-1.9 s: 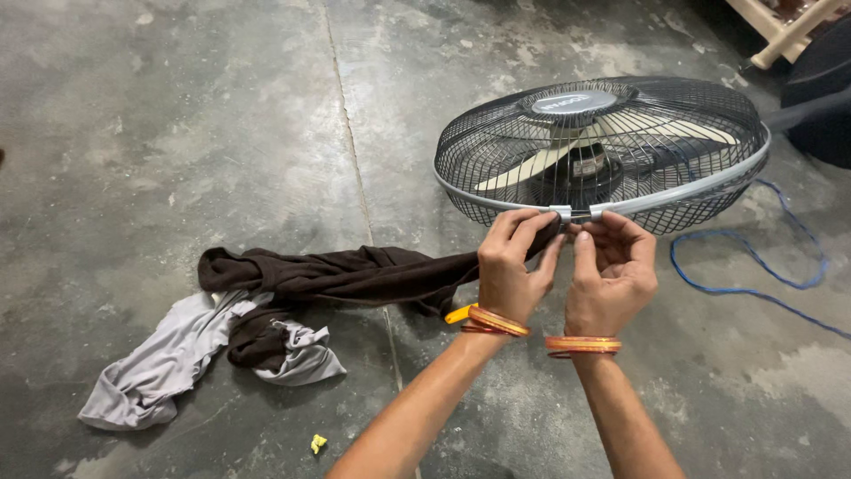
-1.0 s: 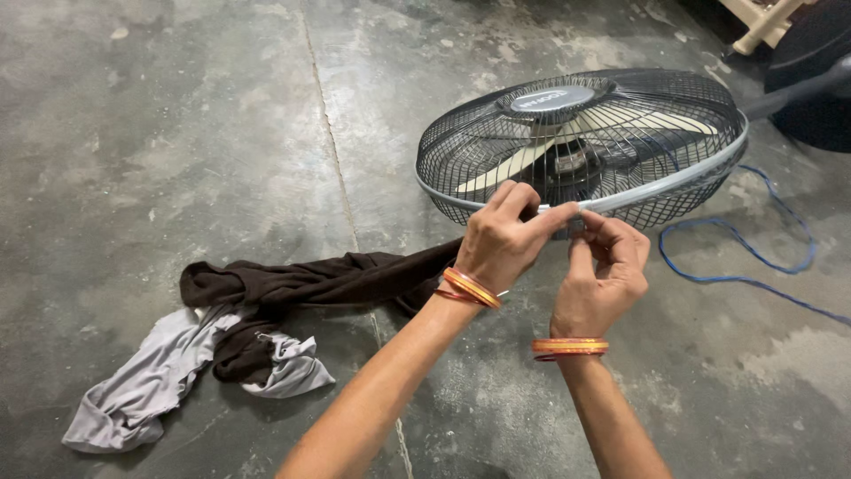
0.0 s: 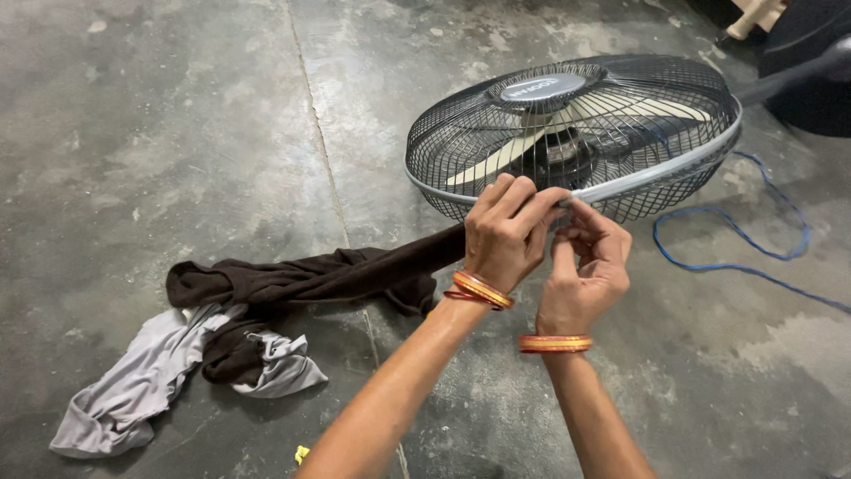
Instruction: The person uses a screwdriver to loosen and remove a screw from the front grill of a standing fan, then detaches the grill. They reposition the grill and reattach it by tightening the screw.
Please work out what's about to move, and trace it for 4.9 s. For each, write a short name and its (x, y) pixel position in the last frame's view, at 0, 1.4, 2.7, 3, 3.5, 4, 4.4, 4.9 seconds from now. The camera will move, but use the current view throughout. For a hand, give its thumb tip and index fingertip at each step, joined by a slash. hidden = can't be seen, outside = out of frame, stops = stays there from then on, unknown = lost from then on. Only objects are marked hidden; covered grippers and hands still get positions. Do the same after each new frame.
yellow-handled screwdriver: hidden (704, 222) (693, 184) (687, 168) (692, 169) (683, 164) (677, 164) (689, 180)
grey grill rim ring: (645, 177) (661, 171) (667, 166) (616, 189) (610, 191) (601, 192) (599, 194) (632, 180)
right hand: (565, 229)/(575, 203) (707, 220)/(696, 212) (661, 182)/(666, 172) (655, 170)/(662, 161) (655, 171)/(662, 156) (637, 169)/(637, 171) (629, 137)/(630, 185) (665, 155)/(648, 207)

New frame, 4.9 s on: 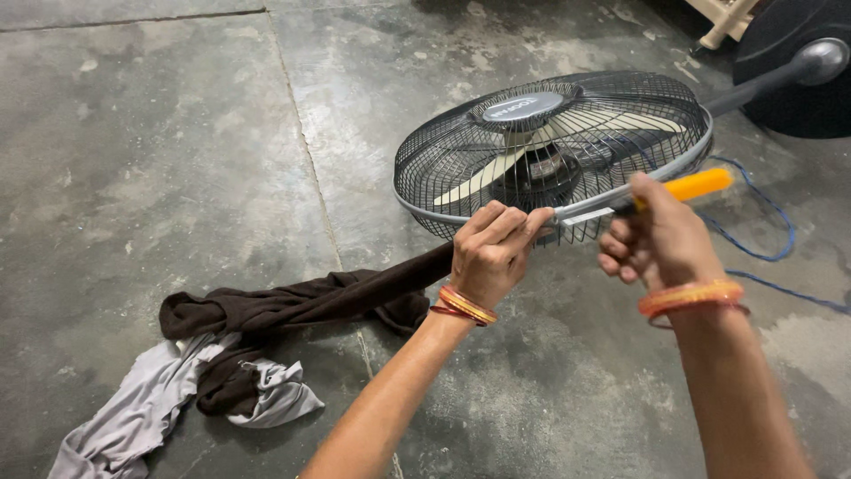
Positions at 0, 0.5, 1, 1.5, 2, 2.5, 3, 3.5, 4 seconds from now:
yellow-handled screwdriver: (665, 194) (694, 262) (649, 281) (612, 219) (594, 219) (589, 212) (633, 208) (598, 214) (627, 191)
grey grill rim ring: (612, 196) (631, 186) (633, 187) (636, 187) (645, 183) (685, 159) (587, 204) (590, 203) (582, 206)
right hand: (643, 169)/(630, 220) (652, 263)/(658, 212) (635, 277)/(624, 217) (635, 224)/(624, 209) (635, 214)/(606, 208) (627, 206)/(603, 207) (629, 219)/(612, 198) (612, 205)/(619, 190) (615, 204)/(607, 191)

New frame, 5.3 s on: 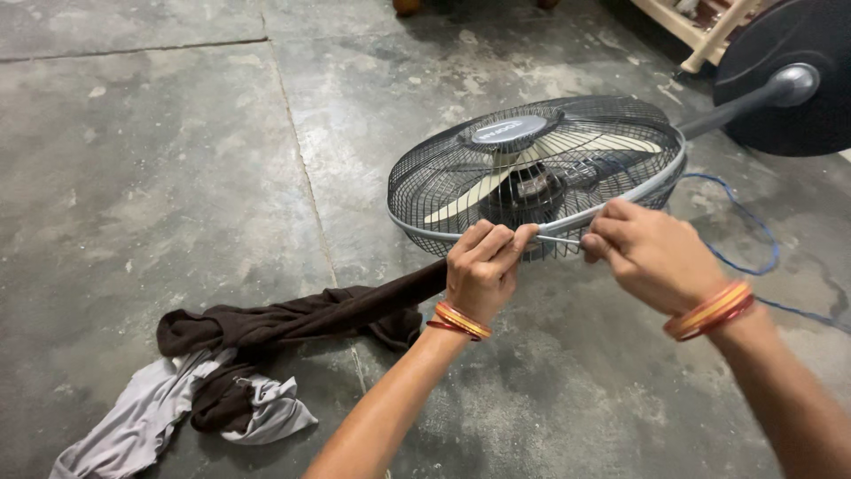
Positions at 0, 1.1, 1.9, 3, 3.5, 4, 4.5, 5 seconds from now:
yellow-handled screwdriver: (572, 241) (588, 379) stops
front wire fan grill with silver badge: (509, 133) (509, 133) (509, 133) (491, 131) (494, 140) (328, 122) (331, 142) (336, 140)
grey grill rim ring: (632, 194) (638, 197) (638, 207) (601, 285) (647, 218) (677, 117) (638, 80) (620, 64)
standing fan with cream blades: (532, 184) (531, 188) (529, 185) (523, 191) (547, 195) (560, 208) stops
dark brown cloth: (306, 319) (306, 331) (335, 311) stops
left hand: (516, 244)/(534, 222) (512, 259)/(529, 228) (437, 275)/(433, 254) (385, 183)/(368, 207) (368, 206)/(375, 205) (252, 224)/(257, 205) (341, 232)/(328, 259) (386, 239)/(376, 223)
right hand: (590, 240)/(593, 253) (541, 238)/(536, 221) (537, 243)/(541, 230) (645, 196)/(637, 187) (713, 225)/(649, 232) (699, 230)/(695, 224) (714, 223)/(686, 225) (719, 222)/(693, 227)

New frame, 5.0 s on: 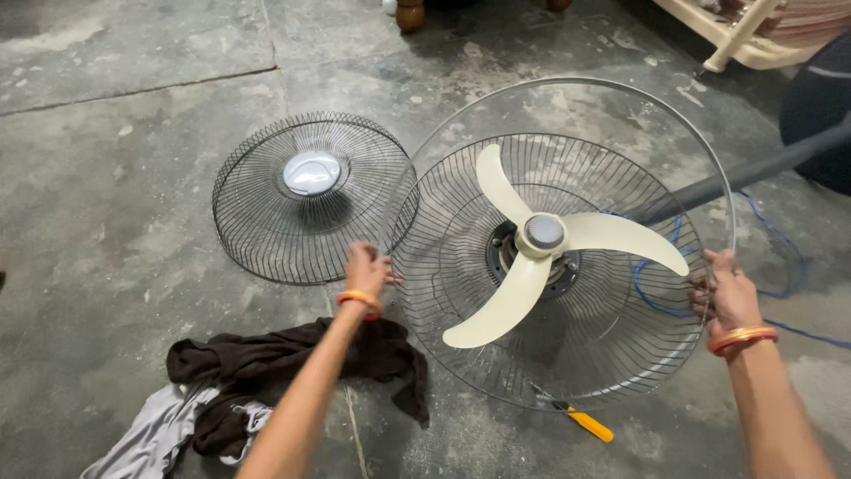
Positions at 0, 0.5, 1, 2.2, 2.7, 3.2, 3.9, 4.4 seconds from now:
grey grill rim ring: (612, 84) (583, 147) (593, 130) (600, 142) stops
left hand: (382, 265)/(373, 248) (329, 283)/(326, 263) (353, 257)/(365, 254) (356, 261)/(367, 266) (354, 265)/(364, 258) (359, 265)/(370, 266) (360, 268)/(367, 259) (361, 268)/(369, 259)
right hand: (728, 250)/(702, 253) (724, 271)/(716, 249) (724, 273)/(722, 261) (725, 280)/(721, 269) (722, 282)/(718, 271) (718, 278)/(711, 267) (720, 283)/(713, 273) (719, 284)/(709, 274)

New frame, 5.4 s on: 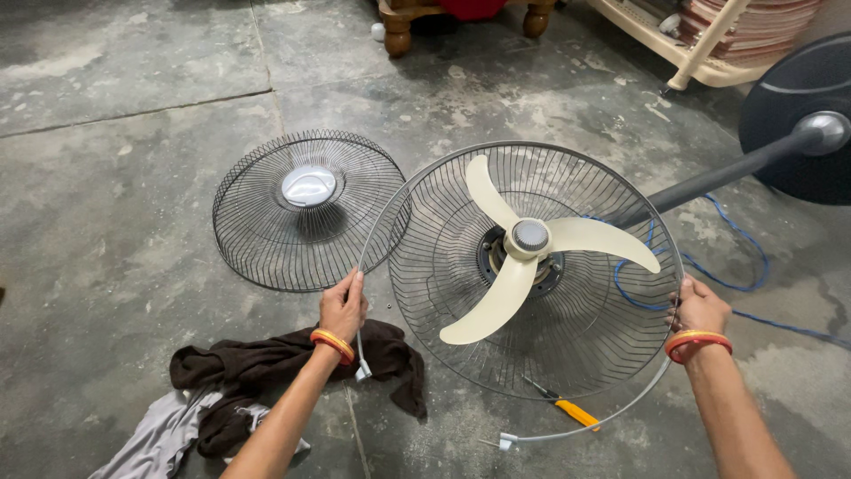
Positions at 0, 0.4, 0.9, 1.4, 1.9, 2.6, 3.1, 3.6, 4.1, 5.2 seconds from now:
grey grill rim ring: (572, 150) (572, 151) (573, 148) (518, 87) (476, 239) (481, 251) (571, 135) (571, 129) (570, 137) (588, 147)
left hand: (360, 275)/(363, 264) (370, 274)/(372, 262) (367, 279)/(372, 272) (304, 240)/(258, 211) (455, 282)/(445, 208) (435, 212)/(458, 232) (445, 235)/(461, 212) (355, 261)/(356, 259) (359, 263)/(366, 265) (374, 280)/(378, 272)
right hand: (686, 280)/(675, 276) (687, 277)/(680, 274) (691, 276)/(682, 280) (657, 251)/(647, 257) (572, 281)/(563, 284) (561, 283)/(546, 282) (687, 243)/(681, 235) (698, 270)/(694, 270) (682, 244)/(678, 242) (706, 280)/(697, 280)

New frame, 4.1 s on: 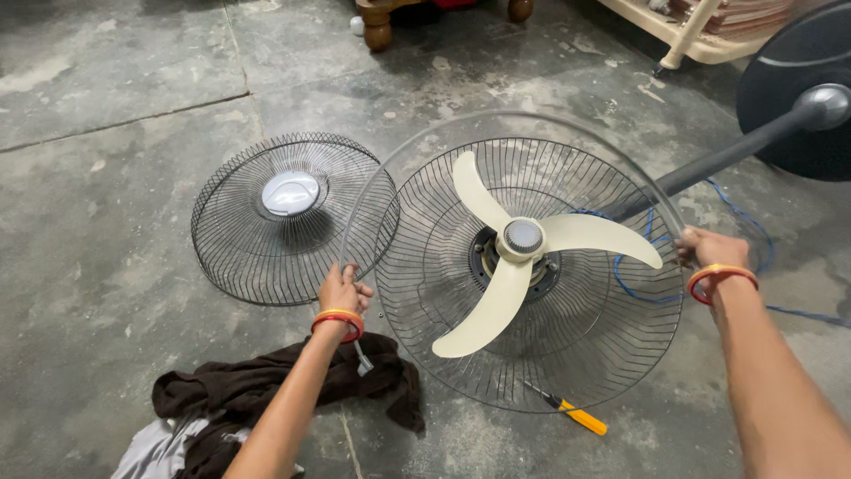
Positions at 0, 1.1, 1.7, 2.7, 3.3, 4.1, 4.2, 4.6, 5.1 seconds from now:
grey grill rim ring: (565, 124) (585, 134) (589, 148) (569, 139) (570, 137) (565, 140) (568, 141) (578, 142) (578, 143)
left hand: (350, 268)/(358, 269) (366, 284)/(370, 275) (375, 285)/(371, 274) (428, 343)/(439, 353) (424, 353)/(440, 368) (417, 352)/(436, 367) (422, 349)/(436, 366) (427, 345)/(441, 364) (422, 345)/(433, 363)
right hand: (687, 232)/(683, 230) (714, 270)/(704, 270) (695, 286)/(683, 280) (688, 302)/(672, 298) (686, 302)/(684, 303) (682, 303)/(685, 301) (684, 309)/(678, 311) (548, 402)/(562, 383) (649, 358)/(656, 353)

